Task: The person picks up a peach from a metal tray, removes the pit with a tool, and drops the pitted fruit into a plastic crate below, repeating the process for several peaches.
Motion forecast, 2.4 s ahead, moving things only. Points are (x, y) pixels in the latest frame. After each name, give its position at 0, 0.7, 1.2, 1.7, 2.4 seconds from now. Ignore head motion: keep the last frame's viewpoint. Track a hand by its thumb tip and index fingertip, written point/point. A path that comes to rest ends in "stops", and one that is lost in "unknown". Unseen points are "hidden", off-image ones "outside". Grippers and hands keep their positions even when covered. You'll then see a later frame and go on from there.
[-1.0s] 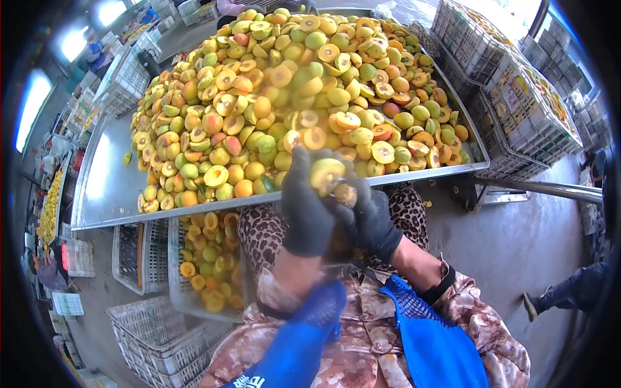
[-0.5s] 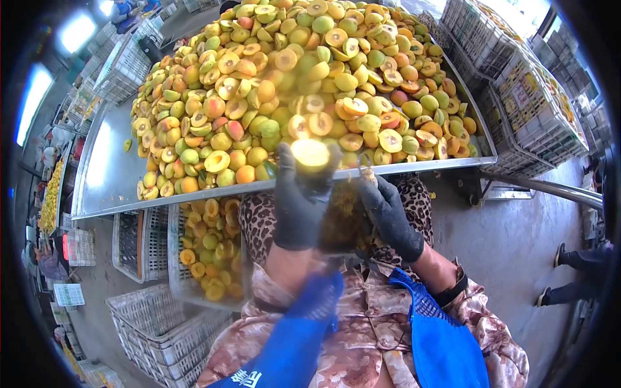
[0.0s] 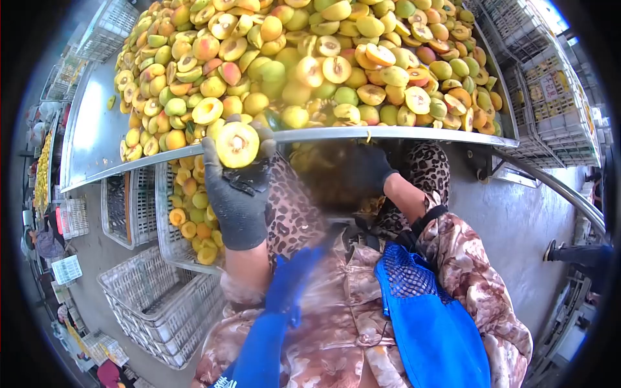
yellow peach half: (237, 145) (248, 135) (334, 141) (349, 139) (369, 165)
pitting tool: hidden hidden (355, 162) (352, 157) (365, 177)
left hand: (203, 144)/(235, 119) (213, 135)/(239, 113) (336, 134)/(330, 109) (339, 120)/(347, 112) (362, 119)/(377, 151)
right hand: (346, 166)/(347, 155) (371, 217)/(370, 217) (349, 182)/(341, 163) (334, 175)/(332, 157) (331, 204)/(323, 164)

